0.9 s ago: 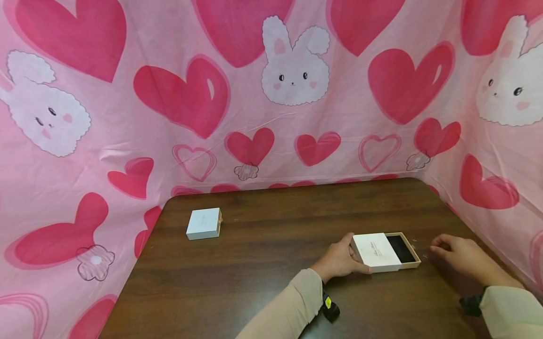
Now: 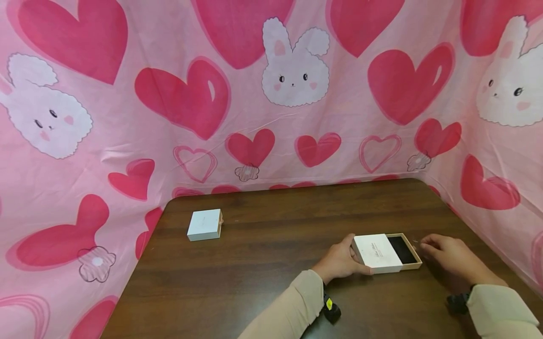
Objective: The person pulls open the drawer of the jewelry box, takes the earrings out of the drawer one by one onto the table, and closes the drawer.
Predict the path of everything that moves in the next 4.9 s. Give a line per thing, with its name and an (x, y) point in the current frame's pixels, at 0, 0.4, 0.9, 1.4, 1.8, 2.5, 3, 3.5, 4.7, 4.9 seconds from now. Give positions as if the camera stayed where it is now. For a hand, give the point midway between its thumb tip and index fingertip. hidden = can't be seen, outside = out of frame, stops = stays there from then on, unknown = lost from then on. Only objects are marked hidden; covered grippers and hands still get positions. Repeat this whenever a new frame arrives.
right hand: (424, 249) (421, 249) (417, 249) (417, 250) (416, 251) (416, 252) (416, 253) (415, 253) (411, 253) (409, 253)

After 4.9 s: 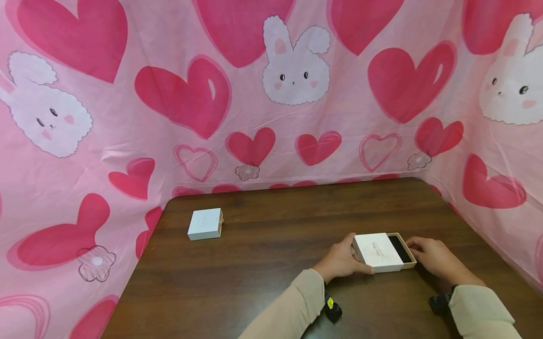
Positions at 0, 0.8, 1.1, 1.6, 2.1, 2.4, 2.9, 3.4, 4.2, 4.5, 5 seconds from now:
right hand: (411, 252) (408, 254) (407, 254) (404, 254) (401, 255) stops

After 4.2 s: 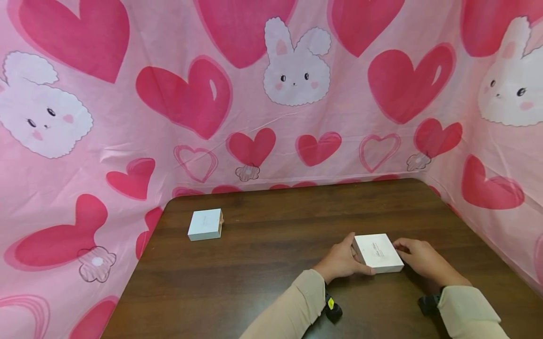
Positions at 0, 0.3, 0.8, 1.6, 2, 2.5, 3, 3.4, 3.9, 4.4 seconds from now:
left hand: (367, 253) (365, 252) (366, 255) (338, 257) (303, 247) (278, 240) (248, 234) (229, 232) (207, 228) (196, 222)
right hand: (398, 254) (398, 255) (399, 254) (393, 243) (379, 241) (356, 237) (340, 241) (334, 244) (326, 246) (323, 251)

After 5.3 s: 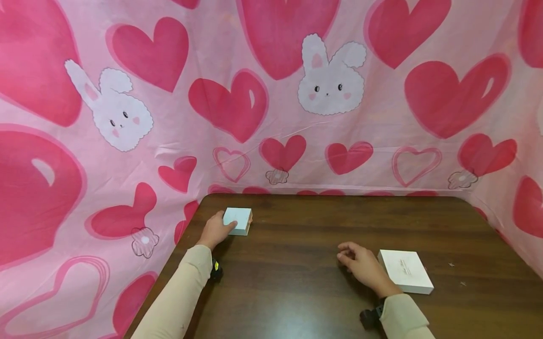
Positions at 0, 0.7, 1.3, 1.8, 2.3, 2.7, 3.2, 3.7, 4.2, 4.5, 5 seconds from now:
light blue jewelry box with sliding drawer: (237, 221) (244, 226) (249, 229) (254, 232) (258, 236) (263, 240) (272, 247) (278, 251) (284, 256) (286, 258) (291, 260)
left hand: (228, 219) (235, 222) (241, 226) (246, 230) (249, 234) (255, 237) (263, 243) (270, 247) (277, 251) (279, 253) (285, 257)
right hand: (339, 255) (334, 255) (330, 257) (327, 258) (324, 259) (323, 260) (319, 261) (314, 263) (312, 263) stops

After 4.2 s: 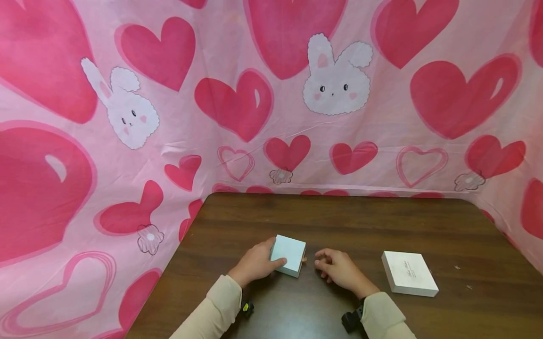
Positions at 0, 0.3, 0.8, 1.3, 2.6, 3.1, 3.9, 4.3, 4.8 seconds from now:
left hand: (281, 250) (283, 252) (288, 256) stops

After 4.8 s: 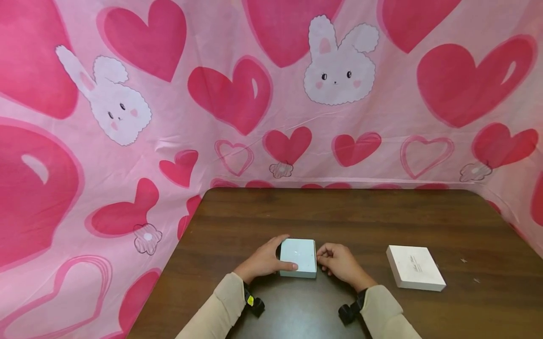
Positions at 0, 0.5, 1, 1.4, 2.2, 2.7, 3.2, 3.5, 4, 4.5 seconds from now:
right hand: (317, 262) (319, 262) (321, 262) (323, 261) (326, 262) (328, 262) (330, 261) (330, 261) stops

